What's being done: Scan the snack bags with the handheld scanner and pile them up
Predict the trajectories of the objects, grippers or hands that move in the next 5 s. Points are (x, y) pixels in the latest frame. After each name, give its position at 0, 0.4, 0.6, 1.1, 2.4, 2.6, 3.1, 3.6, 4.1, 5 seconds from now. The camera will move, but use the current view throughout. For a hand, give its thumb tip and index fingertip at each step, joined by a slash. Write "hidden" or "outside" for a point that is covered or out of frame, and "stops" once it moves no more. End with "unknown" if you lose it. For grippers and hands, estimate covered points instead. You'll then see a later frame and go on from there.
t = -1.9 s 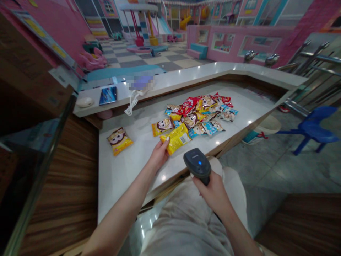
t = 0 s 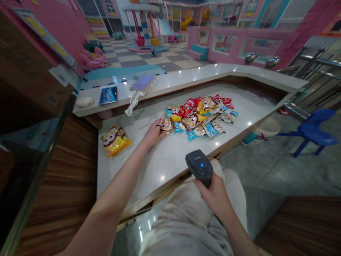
black handheld barcode scanner: (199, 166) (199, 166) (197, 166) (195, 165) (203, 165) (203, 164) (204, 165) (195, 168) (190, 166) (188, 165)
yellow snack bag: (165, 127) (166, 132) (172, 141) (174, 144) (138, 137) stops
red snack bag: (188, 108) (188, 108) (188, 108) (188, 108) (188, 108) (188, 108) (184, 107) (176, 139) stops
left hand: (169, 133)/(166, 121) (164, 131)/(168, 129) (165, 136)/(176, 136) (168, 138)/(180, 139) (163, 129)/(154, 118) (188, 115)/(183, 103) (184, 112)/(185, 107) (168, 138)/(176, 137) (175, 143)/(177, 139) (172, 137)/(180, 139)
right hand: (196, 178)/(195, 176) (196, 178)/(195, 175) (193, 178)/(193, 177) (191, 178)/(190, 176) (199, 178)/(197, 175) (199, 178)/(198, 174) (200, 178)/(198, 173) (193, 180)/(191, 177) (187, 179)/(185, 175) (186, 177)/(184, 173)

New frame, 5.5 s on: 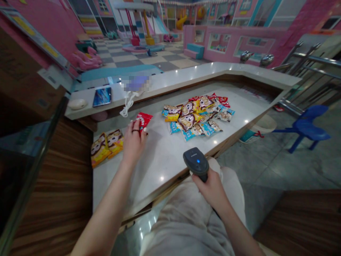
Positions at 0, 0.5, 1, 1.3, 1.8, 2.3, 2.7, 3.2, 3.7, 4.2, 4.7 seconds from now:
black handheld barcode scanner: (196, 163) (200, 159) (202, 159) (200, 160) (189, 161) (188, 160) (192, 162) (196, 162) stops
red snack bag: (143, 121) (134, 129) stops
yellow snack bag: (188, 122) (188, 122) (189, 119) (179, 129) (176, 135) (176, 135) (168, 130) (118, 132) (116, 135) stops
yellow snack bag: (173, 113) (173, 113) (173, 113) (173, 113) (173, 113) (173, 113) (173, 113) (173, 113) (174, 113) (171, 118) (174, 137)
left hand: (146, 130)/(140, 120) (179, 128)/(175, 116) (192, 123)/(194, 113) (174, 129)/(177, 126) (169, 134)/(177, 134) (169, 134)/(177, 132) (160, 131)/(165, 130) (126, 135)/(118, 127) (179, 118)/(175, 110) (167, 122)/(167, 116) (166, 137)/(174, 134)
right hand: (194, 175)/(194, 175) (197, 168)/(198, 170) (199, 170)/(199, 168) (197, 171)/(196, 170) (187, 173)/(186, 170) (186, 172)/(185, 171) (189, 173)/(189, 173) (192, 173)/(193, 174) stops

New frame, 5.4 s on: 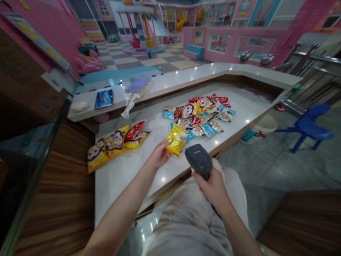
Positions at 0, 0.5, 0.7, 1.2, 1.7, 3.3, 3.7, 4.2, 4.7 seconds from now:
yellow snack bag: (176, 139) (143, 133) (120, 137) (105, 135) stops
light blue snack bag: (183, 123) (183, 123) (183, 123) (183, 123) (183, 124) (166, 136) (118, 143) (121, 138) (121, 141)
yellow snack bag: (187, 112) (187, 112) (187, 112) (187, 112) (187, 112) (187, 112) (187, 112) (187, 112) (183, 124)
left hand: (172, 142)/(177, 139) (143, 136)/(140, 128) (127, 142)/(113, 131) (140, 133)/(124, 118) (185, 133)/(183, 121) (159, 132)/(167, 133) (127, 150)/(117, 136) (135, 146)/(125, 129) (183, 131)/(184, 121)

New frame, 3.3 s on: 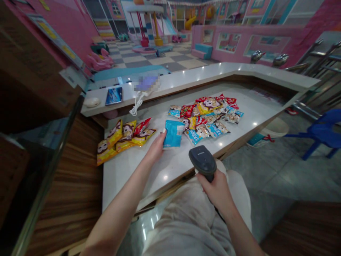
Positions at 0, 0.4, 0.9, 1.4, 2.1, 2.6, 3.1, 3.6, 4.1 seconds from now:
black handheld barcode scanner: (203, 161) (203, 162) (207, 162) (208, 162) (202, 162) (197, 165) (201, 164) (203, 164) (210, 164)
light blue snack bag: (174, 134) (128, 139) (130, 134) (131, 137) stops
yellow snack bag: (190, 123) (190, 123) (190, 123) (189, 123) (183, 139) (182, 140) (157, 130) (124, 128) (117, 131)
left hand: (165, 130)/(173, 132) (134, 146)/(125, 132) (141, 143)/(133, 125) (189, 131)/(190, 121) (175, 137)/(181, 137) (176, 137)/(183, 137) (154, 134)/(155, 126) (132, 131)/(122, 121) (201, 141)/(199, 128)
right hand: (198, 173)/(199, 174) (198, 173)/(198, 174) (202, 172)/(202, 171) (204, 172)/(203, 170) (199, 173)/(199, 173) (195, 177)/(193, 175) (198, 175)/(198, 175) (199, 175)/(199, 174) (206, 174)/(205, 174)

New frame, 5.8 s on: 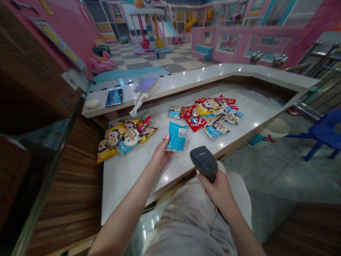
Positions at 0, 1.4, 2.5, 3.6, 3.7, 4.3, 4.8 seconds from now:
black handheld barcode scanner: (204, 162) (221, 165) (202, 162) (210, 157) (210, 155) (203, 145) (200, 148)
light blue snack bag: (177, 137) (121, 133) stops
light blue snack bag: (216, 130) (217, 129) (183, 137) (153, 147) (149, 149) stops
light blue snack bag: (175, 112) (175, 112) (175, 112) (175, 112) (175, 112) (174, 112) (174, 135)
left hand: (169, 136)/(175, 136) (216, 138)/(219, 128) (172, 136)/(176, 136) (164, 149)/(161, 136) (173, 139)/(169, 125) (176, 117)/(176, 110) (167, 138)/(168, 139)
right hand: (199, 173)/(199, 173) (214, 175)/(214, 177) (198, 172)/(198, 174) (206, 167)/(207, 169) (207, 165)/(208, 168) (201, 153)/(204, 158) (198, 160)/(203, 166)

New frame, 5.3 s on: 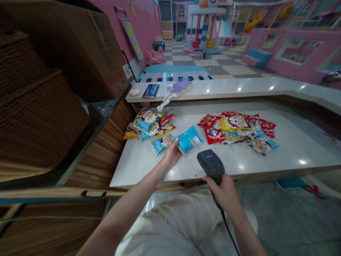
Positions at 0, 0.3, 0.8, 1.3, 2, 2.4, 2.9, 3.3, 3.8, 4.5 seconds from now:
black handheld barcode scanner: (211, 165) (218, 168) (232, 174) (230, 164) (235, 158) (231, 155) (213, 163) (213, 165) (217, 166) (213, 167)
light blue snack bag: (189, 140) (190, 141) (189, 141) (185, 133) (177, 131) stops
yellow snack bag: (234, 123) (234, 123) (234, 123) (234, 123) (234, 123) (218, 119) (186, 143) (187, 143) (188, 144) (182, 139)
left hand: (179, 139)/(182, 139) (181, 139)/(183, 140) (182, 141)/(182, 141) (182, 136)/(181, 135) (227, 131)/(230, 118) (215, 125)/(215, 120) (183, 149)/(182, 144) (186, 151)/(183, 143) (187, 151)/(185, 144) (179, 146)/(176, 137)
right hand: (205, 174)/(208, 183) (212, 178)/(216, 186) (227, 185)/(229, 191) (225, 172)/(226, 178) (228, 166)/(228, 172) (223, 163)/(222, 168) (207, 175)/(209, 183) (207, 177)/(210, 185) (211, 178)/(213, 184) (208, 178)/(212, 186)

